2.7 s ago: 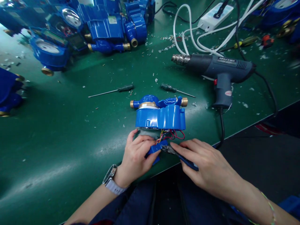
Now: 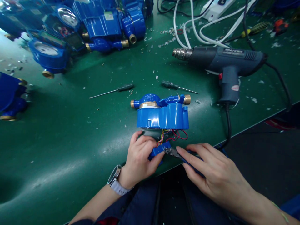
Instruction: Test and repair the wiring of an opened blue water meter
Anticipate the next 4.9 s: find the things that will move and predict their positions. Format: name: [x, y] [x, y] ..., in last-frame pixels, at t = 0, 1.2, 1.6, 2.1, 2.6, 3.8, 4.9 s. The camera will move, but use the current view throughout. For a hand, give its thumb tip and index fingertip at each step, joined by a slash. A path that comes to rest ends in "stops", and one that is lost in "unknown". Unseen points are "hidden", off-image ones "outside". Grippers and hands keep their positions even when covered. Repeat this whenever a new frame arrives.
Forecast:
blue-handled cutting pliers: [183, 159] [183, 159] [182, 158] [191, 154] [184, 155] [202, 159] [199, 105]
right hand: [187, 160]/[177, 149] [185, 161]/[177, 149] [184, 160]/[176, 148] [193, 156]/[185, 144] [185, 155]/[177, 145] [208, 160]/[196, 149] [193, 106]/[198, 95]

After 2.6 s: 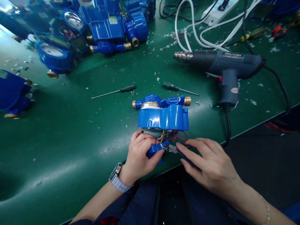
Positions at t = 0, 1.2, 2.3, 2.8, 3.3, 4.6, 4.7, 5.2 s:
blue water meter: [163, 116] [163, 116] [163, 116] [163, 116] [163, 117] [157, 94] [155, 96] [156, 99]
small blue wired module: [159, 147] [160, 147] [160, 147] [160, 147] [163, 148] [168, 119] [166, 123] [164, 128]
blue-handled cutting pliers: [184, 155] [202, 159] [199, 106] [202, 111] stops
left hand: [162, 148]/[158, 146] [161, 149]/[158, 146] [159, 147]/[159, 146] [153, 143]/[159, 145] [158, 140]/[164, 145] [164, 115]/[159, 115] [162, 116]/[159, 116] [160, 118]/[162, 124]
right hand: [185, 155]/[177, 145] [208, 160]/[196, 149] [194, 108]/[198, 96] [195, 140]/[197, 129] [178, 152]/[183, 145] [176, 122]/[172, 113] [182, 124]/[177, 116] [231, 78]/[232, 81]

